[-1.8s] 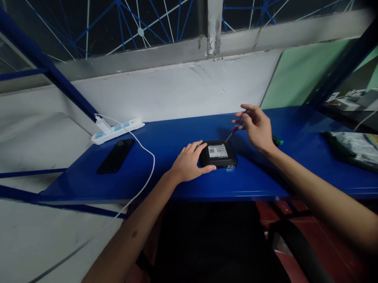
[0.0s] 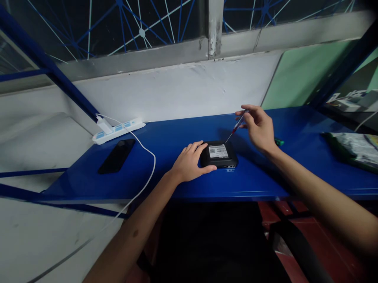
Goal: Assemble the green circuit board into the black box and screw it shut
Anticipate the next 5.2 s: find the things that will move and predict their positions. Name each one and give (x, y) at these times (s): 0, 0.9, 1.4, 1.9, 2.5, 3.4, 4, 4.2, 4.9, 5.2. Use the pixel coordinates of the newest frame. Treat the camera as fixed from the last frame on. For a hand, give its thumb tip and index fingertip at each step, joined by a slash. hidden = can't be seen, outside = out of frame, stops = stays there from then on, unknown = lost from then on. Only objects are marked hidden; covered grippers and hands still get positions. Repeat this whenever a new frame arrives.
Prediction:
small screwdriver with clear and red handle: (236, 127) (235, 134) (235, 136) (235, 136) (235, 136) (234, 137) (235, 137) (235, 136) (232, 136) (227, 135)
right hand: (243, 113)/(241, 107) (231, 124)/(233, 114) (232, 121)/(234, 118) (235, 120)/(236, 119) (238, 116)/(233, 115) (238, 117)/(234, 113) (241, 115)/(234, 116) (235, 119)/(233, 118) (230, 124)/(228, 114) (229, 125)/(232, 113)

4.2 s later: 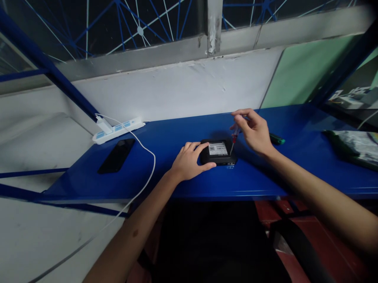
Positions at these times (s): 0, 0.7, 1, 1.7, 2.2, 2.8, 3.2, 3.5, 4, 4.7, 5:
small screwdriver with clear and red handle: (235, 135) (232, 135) (227, 134) (222, 137) stops
right hand: (235, 117)/(233, 117) (230, 123)/(228, 112) (229, 123)/(232, 111) (224, 129)/(227, 118) (223, 132)/(225, 120) (226, 128)/(226, 121) (229, 125)/(225, 121) (229, 126)/(229, 124) (231, 125)/(229, 126) (229, 123)/(228, 123) (231, 121)/(227, 122)

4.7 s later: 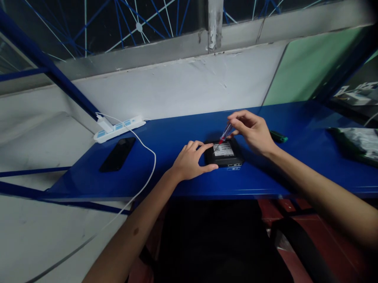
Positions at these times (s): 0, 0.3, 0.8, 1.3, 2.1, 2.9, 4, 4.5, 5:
small screwdriver with clear and red handle: (224, 136) (223, 136) (222, 134) (249, 132) (241, 141) stops
screwdriver with green and black handle: (276, 136) (276, 136) (276, 136) (276, 136) (263, 130) (253, 112) (254, 119) (267, 126) (293, 157)
right hand: (229, 121)/(229, 121) (231, 119)/(228, 120) (228, 123)/(223, 117) (243, 115)/(241, 110) (257, 131)/(270, 123) (257, 116)/(258, 109) (258, 111)/(257, 104) (273, 122)/(279, 108) (299, 166)/(321, 156)

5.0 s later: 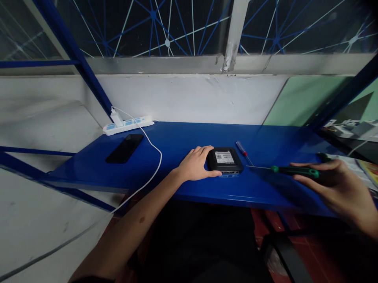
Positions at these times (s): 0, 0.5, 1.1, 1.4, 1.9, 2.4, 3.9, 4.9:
screwdriver with green and black handle: (288, 171) (275, 174) (275, 169) (273, 168) (274, 166) (275, 165) (279, 136) (279, 136)
right hand: (293, 180)/(312, 173) (283, 183)/(281, 172) (282, 178)/(277, 167) (282, 174)/(275, 165) (282, 174)/(274, 165) (281, 173)/(275, 162) (227, 142)/(232, 150) (223, 143)/(228, 149)

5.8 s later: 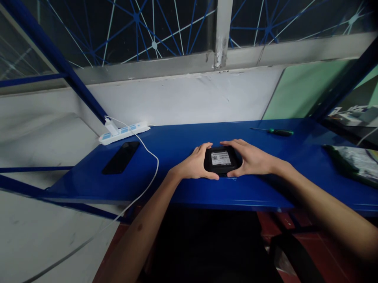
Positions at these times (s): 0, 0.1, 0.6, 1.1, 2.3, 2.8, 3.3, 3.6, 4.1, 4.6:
black box cover with white label and metal plate: (222, 160) (222, 159) (225, 153) (226, 151) (228, 152) (225, 148) (221, 145) (221, 143) stops
black box base with green circuit board: hidden hidden (215, 170) (188, 160) (177, 157) stops
left hand: (220, 181)/(212, 144) (220, 181)/(211, 142) (214, 179)/(203, 137) (181, 174)/(177, 139) (226, 170)/(232, 138) (225, 166)/(231, 134) (226, 162)/(221, 130) (226, 161)/(220, 129) (222, 158)/(216, 129) (218, 151)/(215, 126)
right hand: (229, 176)/(220, 144) (229, 176)/(220, 143) (232, 168)/(225, 139) (233, 165)/(228, 135) (230, 170)/(229, 128) (229, 169)/(233, 119) (225, 170)/(227, 124) (222, 170)/(224, 126) (222, 165)/(227, 125) (221, 161)/(229, 124)

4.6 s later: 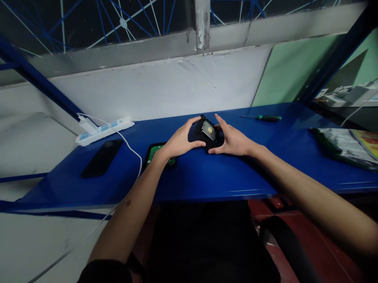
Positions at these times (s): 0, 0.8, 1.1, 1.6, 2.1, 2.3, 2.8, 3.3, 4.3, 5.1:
black box cover with white label and metal plate: (208, 132) (207, 134) (207, 141) (199, 138) (208, 160) (209, 160) stops
small screwdriver with clear and red handle: hidden hidden hidden hidden hidden (235, 132) (222, 134) stops
left hand: (205, 144)/(201, 117) (202, 147)/(196, 120) (203, 159)/(200, 125) (195, 157)/(187, 125) (205, 180)/(197, 145) (208, 179)/(198, 146) (209, 180)/(202, 149) (209, 180)/(201, 150) (210, 181)/(202, 151) (210, 180)/(203, 154)
right hand: (209, 153)/(216, 114) (212, 152)/(216, 112) (216, 161)/(211, 119) (221, 133)/(220, 130) (226, 135)/(226, 134) (228, 126)/(227, 118) (225, 125)/(222, 115) (221, 128)/(218, 119) (216, 131)/(220, 123) (224, 123)/(220, 116)

